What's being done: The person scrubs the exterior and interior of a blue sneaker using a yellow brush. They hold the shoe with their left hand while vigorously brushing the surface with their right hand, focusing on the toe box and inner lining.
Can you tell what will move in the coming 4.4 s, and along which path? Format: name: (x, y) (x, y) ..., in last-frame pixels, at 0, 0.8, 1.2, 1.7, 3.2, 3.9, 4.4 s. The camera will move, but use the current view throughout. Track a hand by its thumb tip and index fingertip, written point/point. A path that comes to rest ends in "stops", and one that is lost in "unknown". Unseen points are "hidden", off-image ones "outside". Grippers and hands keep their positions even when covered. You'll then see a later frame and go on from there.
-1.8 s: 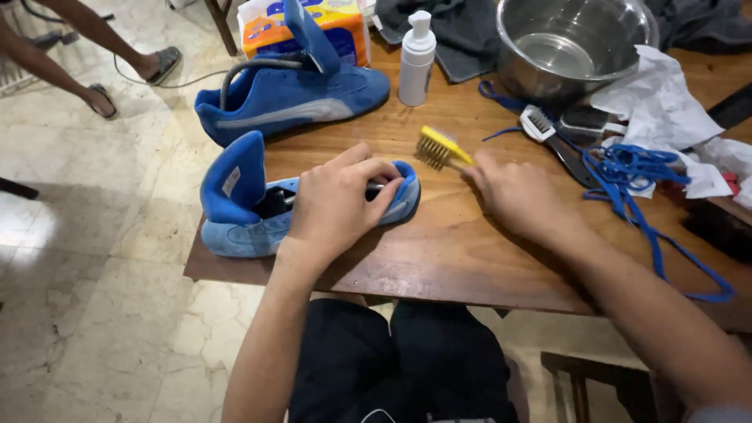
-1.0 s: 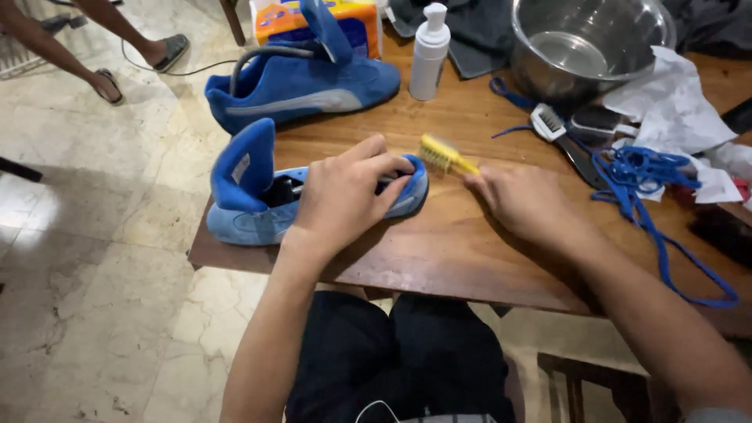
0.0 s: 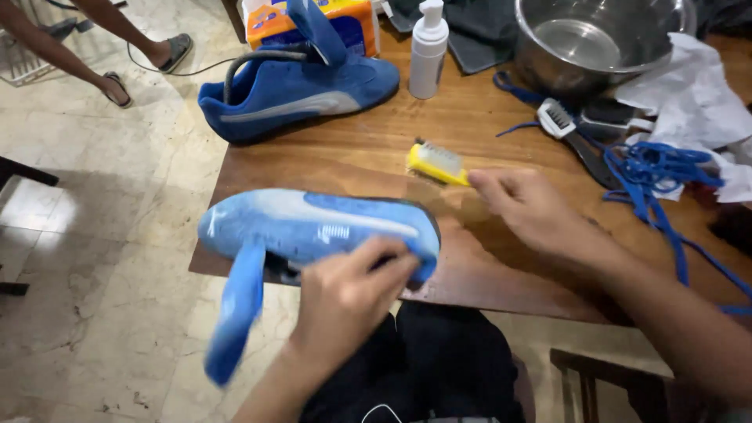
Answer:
blue suede sneaker: (315, 233) (308, 210) (305, 218) (309, 224) (329, 221) (330, 217) (334, 214)
yellow brush: (458, 174) (478, 157) (471, 175) (521, 165) (446, 218) (450, 219) (445, 204)
left hand: (408, 262)/(417, 262) (402, 220)/(413, 211) (413, 252)/(395, 247) (423, 267)/(415, 248) (423, 251)/(416, 260) (423, 252)/(418, 263) (419, 256)/(417, 268)
right hand: (470, 171)/(482, 213) (496, 163)/(497, 184) (485, 176)/(475, 172) (518, 181)/(495, 182) (450, 194)/(432, 217) (458, 202)/(434, 221) (442, 176)/(424, 200)

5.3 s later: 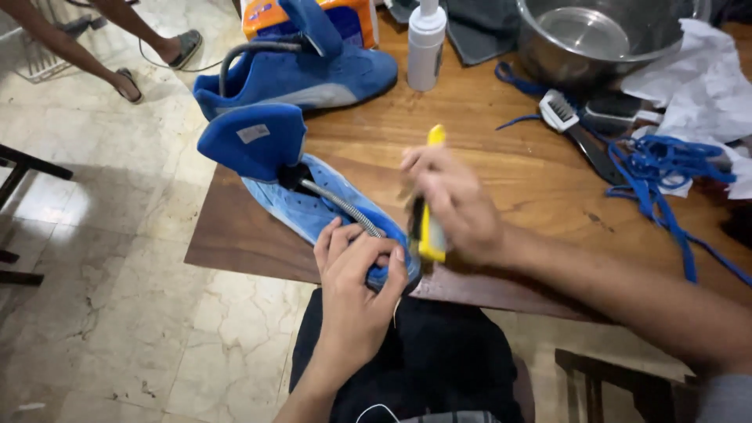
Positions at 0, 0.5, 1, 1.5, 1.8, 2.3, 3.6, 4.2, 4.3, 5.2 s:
blue suede sneaker: (315, 202) (319, 201) (323, 195) (321, 188) stops
yellow brush: (431, 209) (431, 200) (425, 201) (428, 207) (431, 198) (434, 210) (472, 195) (467, 206) (452, 223) (474, 172)
left hand: (399, 251)/(402, 262) (401, 250)/(404, 261) (409, 240)/(405, 247) (412, 227)/(407, 235) (414, 228)/(410, 234) (414, 232)/(410, 239) (418, 228)/(412, 232) (416, 231)/(411, 233) (417, 230)/(412, 232) (394, 223)/(411, 243)
right hand: (431, 183)/(411, 200) (431, 171)/(403, 183) (426, 166)/(414, 193) (417, 170)/(415, 199) (422, 161)/(414, 196) (421, 176)/(418, 212) (454, 211)/(465, 212) (464, 202)/(461, 201) (467, 191)/(459, 189) (460, 187)/(459, 187)

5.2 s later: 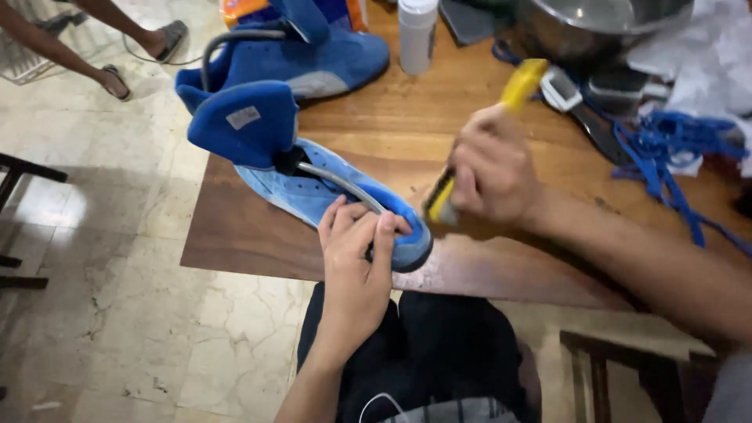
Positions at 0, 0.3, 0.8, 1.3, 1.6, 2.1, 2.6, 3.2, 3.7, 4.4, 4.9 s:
blue suede sneaker: (315, 182) (318, 181) (317, 180) (317, 184) (327, 181) (327, 179) (341, 183) (341, 179) (341, 182) (341, 175) (339, 172)
yellow brush: (472, 159) (467, 150) (434, 181) (428, 204) (429, 200) (435, 215) (446, 197) (441, 217) (444, 209) (432, 202) (429, 224)
left hand: (390, 217)/(409, 236) (391, 217)/(409, 236) (394, 219)/(406, 240) (404, 231)/(408, 237) (406, 233)/(409, 242) (405, 233)/(409, 243) (409, 237)/(413, 246) (409, 238)/(412, 248) (406, 237)/(410, 249) (406, 239)/(404, 253) (408, 239)/(407, 253)
right hand: (459, 175)/(457, 174) (461, 143)/(462, 152) (422, 150)/(423, 177) (424, 172)/(421, 196) (426, 170)/(419, 187) (425, 201)/(425, 221) (453, 168)/(428, 195) (453, 228)/(429, 223) (453, 187)/(429, 203) (443, 186)/(420, 203) (427, 219)/(421, 230)

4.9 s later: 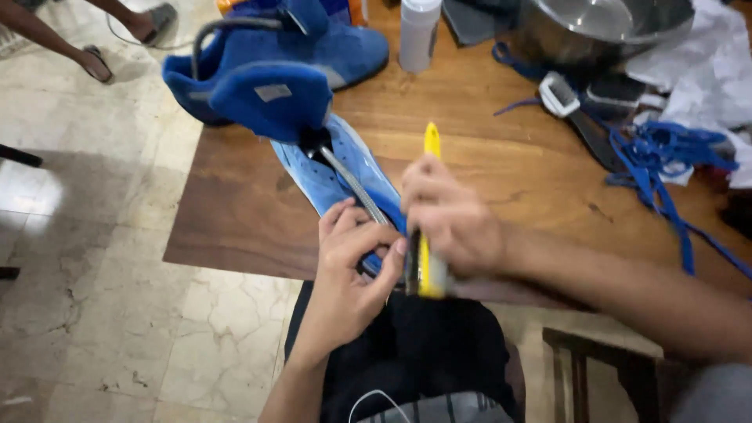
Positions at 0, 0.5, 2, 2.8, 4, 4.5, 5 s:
yellow brush: (428, 229) (430, 224) (450, 174) (437, 183) (439, 222) (443, 194) (450, 188)
right hand: (427, 225)/(418, 234) (430, 211)/(420, 232) (444, 165)/(444, 170) (433, 158)/(426, 177) (435, 217)/(420, 226) (443, 173)/(434, 192) (446, 158)/(442, 181)

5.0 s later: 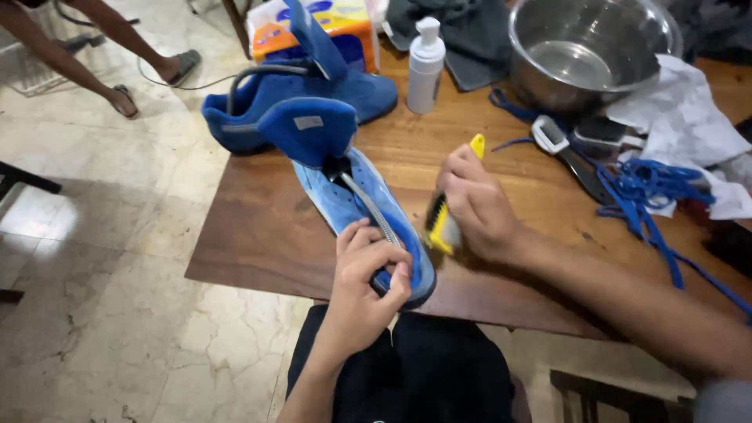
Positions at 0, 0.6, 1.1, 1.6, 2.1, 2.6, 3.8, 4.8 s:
yellow brush: (452, 209) (447, 223) (453, 197) (442, 224) (440, 247) (441, 249) (442, 243) (447, 204)
right hand: (448, 182)/(445, 203) (438, 209)/(429, 213) (453, 170)/(451, 188) (448, 209)/(425, 226) (448, 257)/(430, 254) (445, 256)/(423, 251) (446, 238)/(431, 250) (444, 188)/(450, 208)

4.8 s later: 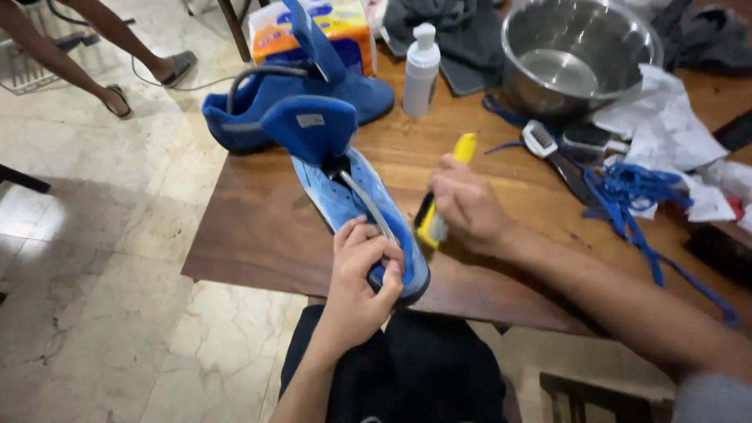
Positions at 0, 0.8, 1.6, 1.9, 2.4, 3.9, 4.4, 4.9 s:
yellow brush: (442, 203) (437, 216) (433, 236) (432, 241) (438, 230) (429, 249) (434, 238) (430, 246)
right hand: (440, 188)/(445, 207) (435, 212)/(422, 216) (434, 230)/(425, 245) (431, 240)/(424, 252) (433, 214)/(431, 235) (426, 245)/(421, 258) (431, 219)/(436, 244) (428, 225)/(427, 250)

